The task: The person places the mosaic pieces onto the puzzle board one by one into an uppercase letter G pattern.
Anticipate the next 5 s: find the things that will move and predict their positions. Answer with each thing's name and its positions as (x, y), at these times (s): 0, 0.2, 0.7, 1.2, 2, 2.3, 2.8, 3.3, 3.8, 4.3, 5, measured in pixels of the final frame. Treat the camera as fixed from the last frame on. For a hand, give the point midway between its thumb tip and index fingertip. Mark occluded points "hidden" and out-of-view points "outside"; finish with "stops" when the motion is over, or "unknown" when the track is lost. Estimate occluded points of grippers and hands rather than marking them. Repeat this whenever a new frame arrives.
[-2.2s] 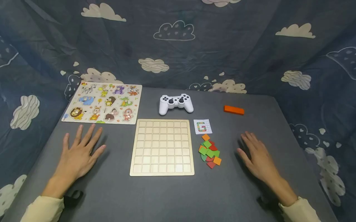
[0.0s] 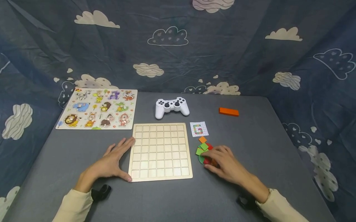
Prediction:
dark green quarter-circle tile: (201, 160) (201, 160) (201, 160) (200, 162) (193, 154) (184, 149) (165, 140) (151, 133) (145, 133) stops
right hand: (207, 161) (207, 162) (205, 161) (204, 162) (197, 155) (187, 149) (170, 140) (155, 133) (151, 133) stops

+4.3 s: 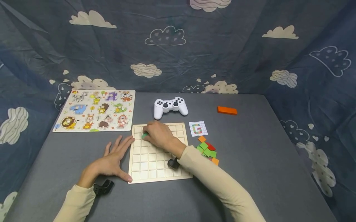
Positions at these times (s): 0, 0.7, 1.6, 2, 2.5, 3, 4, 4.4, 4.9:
light green square tile: (204, 146) (204, 146) (204, 146) (204, 146) (204, 146) (204, 146) (204, 145) (202, 142) (194, 139)
right hand: (149, 135) (151, 135) (177, 137) (194, 142) (206, 145) (208, 146) (209, 145) (207, 143) (199, 140)

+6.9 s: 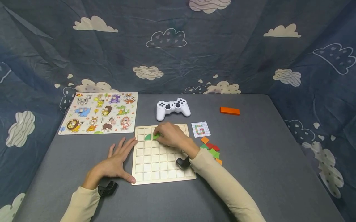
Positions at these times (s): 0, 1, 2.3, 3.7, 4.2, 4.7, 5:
right hand: (162, 136) (160, 137) (199, 140) (209, 138) (210, 139) (209, 137) (206, 135)

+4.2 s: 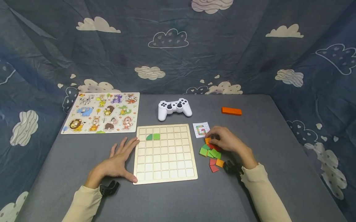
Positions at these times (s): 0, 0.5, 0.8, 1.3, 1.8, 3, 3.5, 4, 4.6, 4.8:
orange square tile: (208, 141) (207, 139) (204, 138) (191, 137) (179, 136) (163, 136) stops
right hand: (212, 140) (210, 137) (207, 136) (194, 134) (181, 133) (167, 133) (169, 134) (169, 134) (179, 132) (186, 135)

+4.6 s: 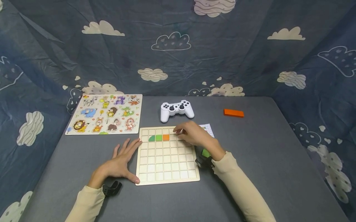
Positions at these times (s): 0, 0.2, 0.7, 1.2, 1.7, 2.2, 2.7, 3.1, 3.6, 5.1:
dark green quarter-circle tile: (207, 148) (207, 148) (207, 148) (207, 148) (207, 148) (208, 148) (209, 148) (209, 145) (201, 143) (182, 137)
right hand: (181, 134) (188, 136) (209, 143) (210, 146) (211, 147) (212, 149) (213, 148) (211, 143) (206, 141) (187, 136)

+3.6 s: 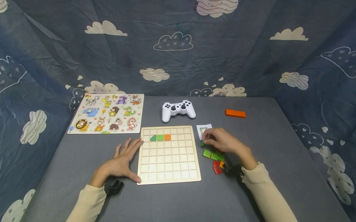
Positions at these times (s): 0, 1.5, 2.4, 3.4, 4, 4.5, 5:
dark green quarter-circle tile: (202, 144) (184, 137) (175, 136) stops
right hand: (208, 141) (188, 136) (182, 134) (178, 134) (178, 137) (195, 142) (209, 152)

